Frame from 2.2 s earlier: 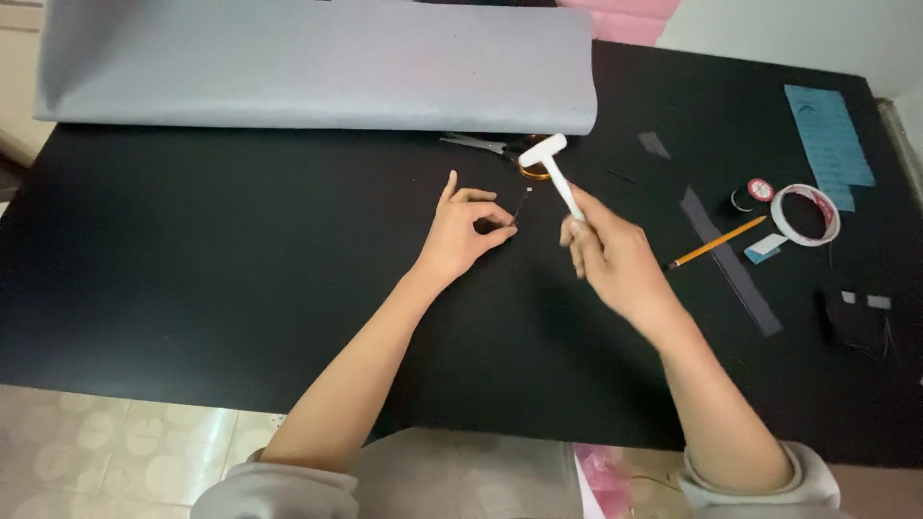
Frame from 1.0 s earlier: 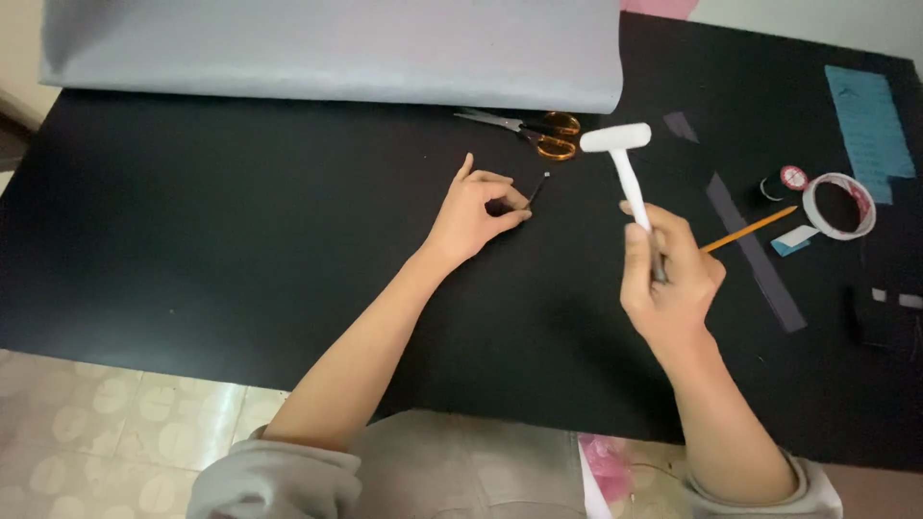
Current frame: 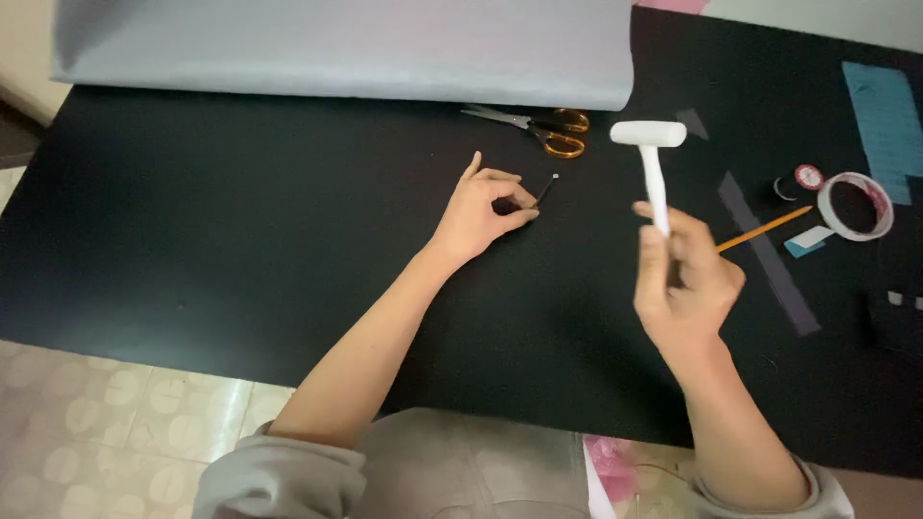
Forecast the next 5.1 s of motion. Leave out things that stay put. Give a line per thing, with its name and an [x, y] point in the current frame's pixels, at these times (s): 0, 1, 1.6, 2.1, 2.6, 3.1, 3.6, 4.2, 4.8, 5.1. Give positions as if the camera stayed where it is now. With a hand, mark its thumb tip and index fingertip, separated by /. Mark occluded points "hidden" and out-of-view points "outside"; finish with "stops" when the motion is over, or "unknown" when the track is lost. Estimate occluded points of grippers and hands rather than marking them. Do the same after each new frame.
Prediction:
small white mallet: [653, 179] [618, 184] [626, 229] [564, 244] [553, 251] [600, 202] [542, 240] [589, 203] [600, 197] [547, 232]
thin dark metal punch: [545, 193] [546, 194] [571, 212] [571, 218] [572, 225] stops
left hand: [537, 215]/[534, 208] [538, 216]/[535, 209] [561, 235]/[553, 229] [551, 231]/[559, 217] [556, 237]/[559, 222] [552, 238]/[562, 221] [550, 238]/[559, 220] [553, 235]/[558, 221] [550, 237]/[556, 223] [545, 235]/[553, 222]
right hand: [656, 226]/[641, 213] [638, 235]/[619, 224] [577, 222]/[597, 222] [573, 218]/[569, 234] [559, 226]/[566, 244] [586, 204]/[588, 227] [571, 233]/[565, 245] [584, 211]/[587, 231] [580, 208]/[585, 226] [561, 223]/[571, 241]

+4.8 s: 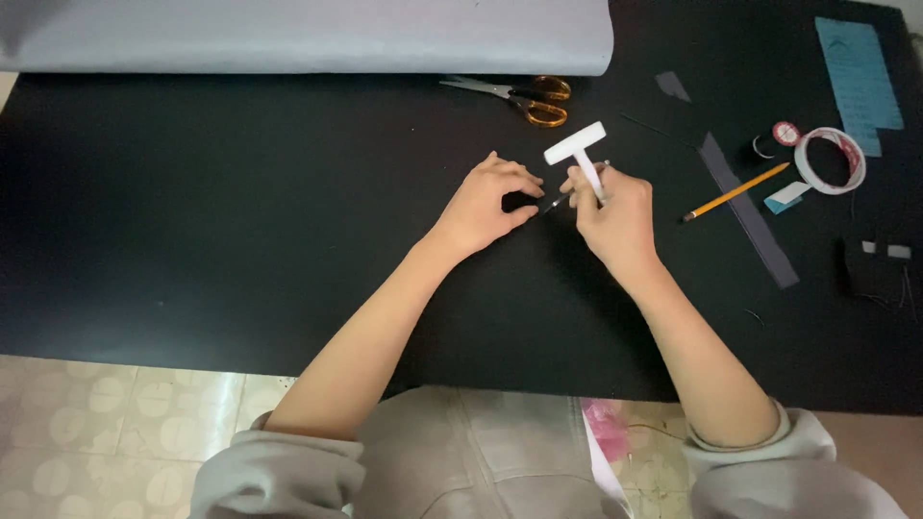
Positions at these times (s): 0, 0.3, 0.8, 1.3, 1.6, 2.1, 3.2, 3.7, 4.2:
small white mallet: [586, 164] [535, 203] [583, 167] [540, 198] [545, 198] [574, 173] [556, 210] [534, 199] [536, 195]
right hand: [566, 177]/[572, 195] [548, 194]/[559, 211] [572, 172]/[568, 196] [549, 194]/[558, 212] [551, 193]/[558, 214] [554, 186]/[570, 204] [564, 206]/[557, 199] [556, 202]/[553, 197] [559, 194]/[573, 197]

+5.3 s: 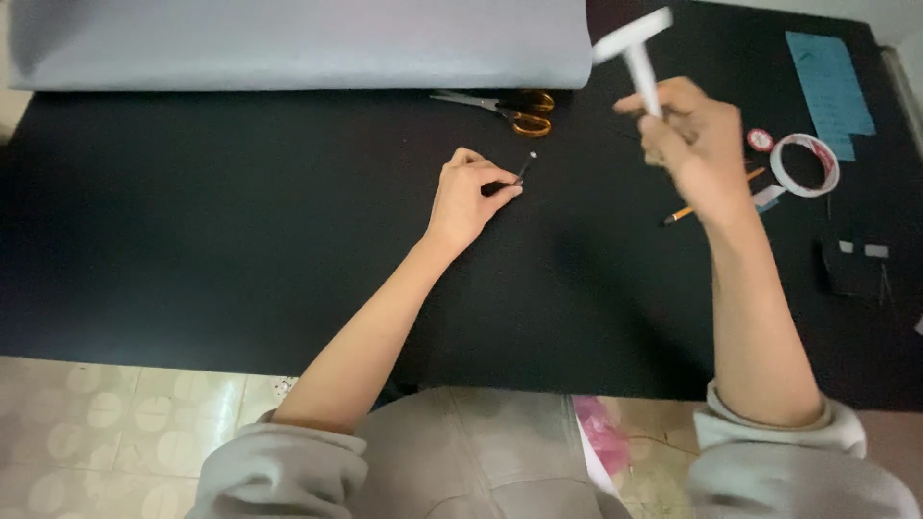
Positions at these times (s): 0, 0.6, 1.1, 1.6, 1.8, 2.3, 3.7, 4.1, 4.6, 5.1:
small white mallet: [642, 72] [541, 150] [543, 140] [556, 129] [569, 122] [553, 131] [563, 124] [633, 143] [555, 192] [542, 192]
left hand: [519, 192]/[520, 180] [519, 187]/[519, 180] [519, 189]/[519, 182] [520, 191]/[520, 183] [518, 191]/[520, 184] [520, 195]/[520, 186] [522, 191]/[521, 183] [525, 195]/[524, 188] [537, 213]/[532, 206] [518, 207]/[527, 196]
right hand: [647, 120]/[621, 109] [557, 182]/[552, 180] [556, 178]/[556, 185] [567, 175]/[561, 181] [577, 168]/[568, 174] [567, 174]/[557, 183] [575, 170]/[556, 183] [612, 158]/[592, 158] [556, 186]/[555, 200] [551, 196]/[544, 196]

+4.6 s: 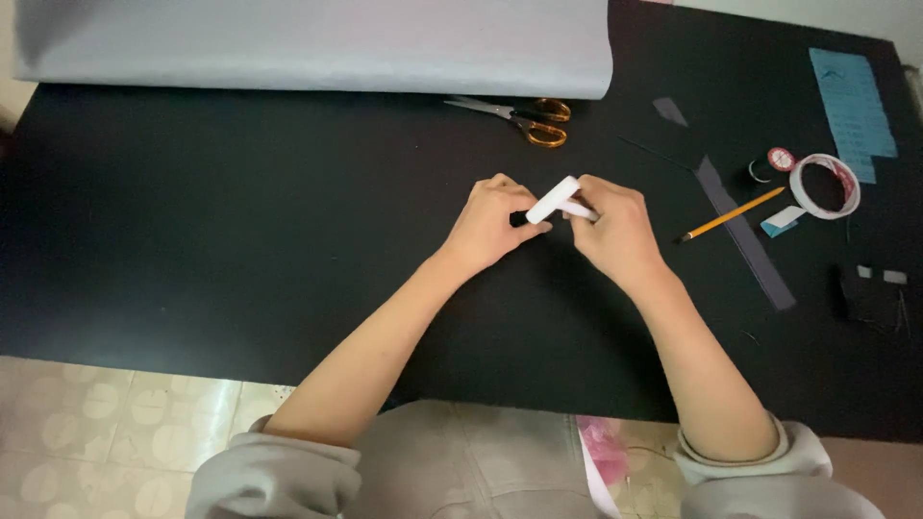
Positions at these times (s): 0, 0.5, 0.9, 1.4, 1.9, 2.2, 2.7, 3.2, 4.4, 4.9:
small white mallet: [568, 206] [554, 205] [542, 221] [578, 202] [545, 226] [583, 202] [591, 189] [554, 218] [549, 194] [545, 190]
left hand: [549, 226]/[544, 219] [529, 218]/[539, 207] [533, 220]/[544, 213] [529, 222]/[541, 213] [529, 223]/[546, 213] [531, 220]/[544, 213] [533, 219]/[544, 210] [531, 217]/[545, 196] [536, 216]/[541, 208] [552, 222]/[541, 210]
right hand: [569, 200]/[568, 214] [564, 210]/[557, 210] [563, 211]/[559, 226] [576, 202]/[577, 219] [558, 208]/[565, 229] [575, 206]/[578, 223] [574, 187]/[565, 208] [552, 214]/[559, 219] [550, 204]/[559, 217] [541, 208]/[554, 221]

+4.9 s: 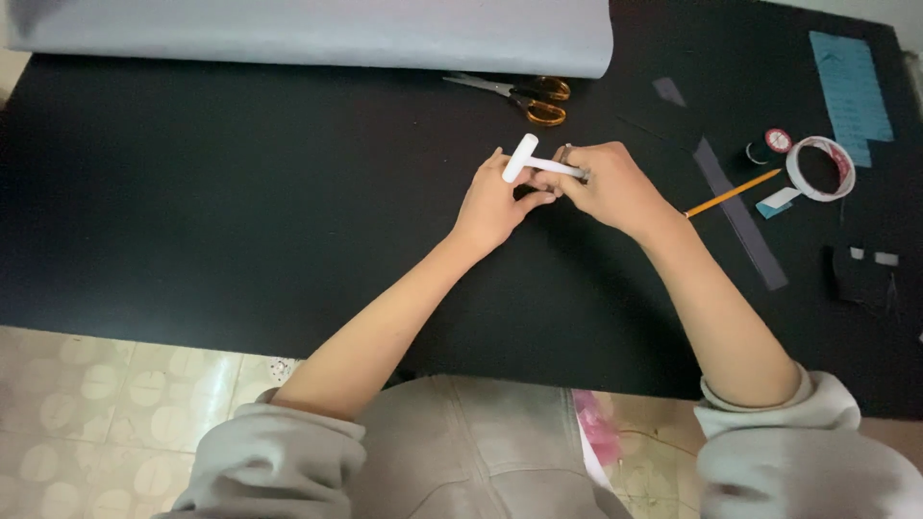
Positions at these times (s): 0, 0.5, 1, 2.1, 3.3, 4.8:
small white mallet: [544, 164] [606, 108] [575, 141] [578, 127] [593, 121] [636, 150]
thin dark metal punch: [557, 183] [544, 153] [549, 173] [550, 171] [552, 174] [557, 179]
right hand: [540, 182]/[552, 196] [605, 161]/[589, 134] [586, 173]/[584, 180] [593, 169]/[584, 185] [602, 167]/[591, 176] [600, 162]/[609, 153]

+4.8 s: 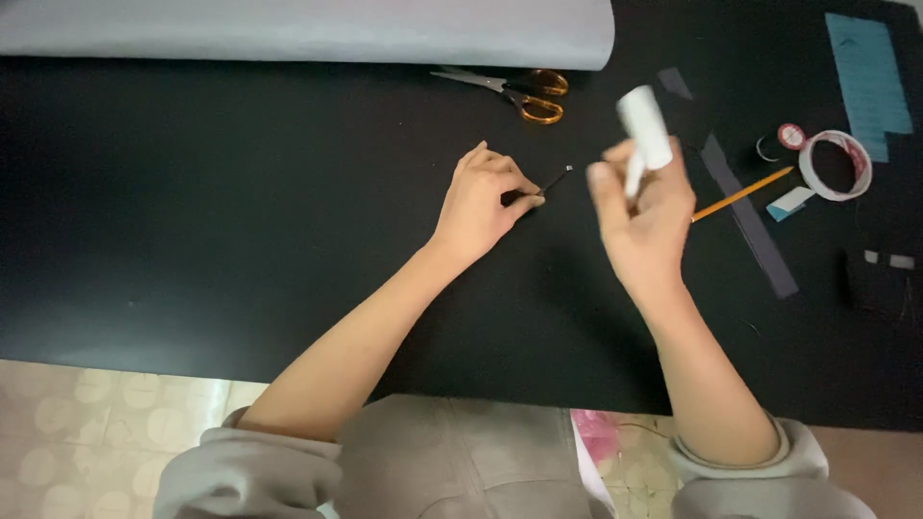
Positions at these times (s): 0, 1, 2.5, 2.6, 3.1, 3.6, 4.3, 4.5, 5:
small white mallet: [640, 156] [527, 205] [570, 219] [545, 229] [512, 193] [522, 185] [532, 181] [540, 184] [542, 175]
thin dark metal punch: [555, 182] hidden [564, 198] [557, 198] [550, 193] [544, 189] [549, 188] [550, 191] [559, 188]
left hand: [542, 200]/[540, 193] [526, 193]/[533, 175] [526, 195]/[531, 173] [527, 196]/[530, 175] [530, 193]/[532, 175] [530, 196]/[533, 175] [529, 195]/[535, 175] [526, 196]/[534, 175] [549, 202]/[547, 186]
right hand: [601, 168]/[611, 158] [546, 178]/[546, 192] [563, 198]/[562, 196] [549, 206]/[552, 200] [540, 190]/[559, 188] [544, 186]/[572, 193] [552, 183]/[561, 194] [555, 186]/[556, 194] [550, 191]/[546, 189]

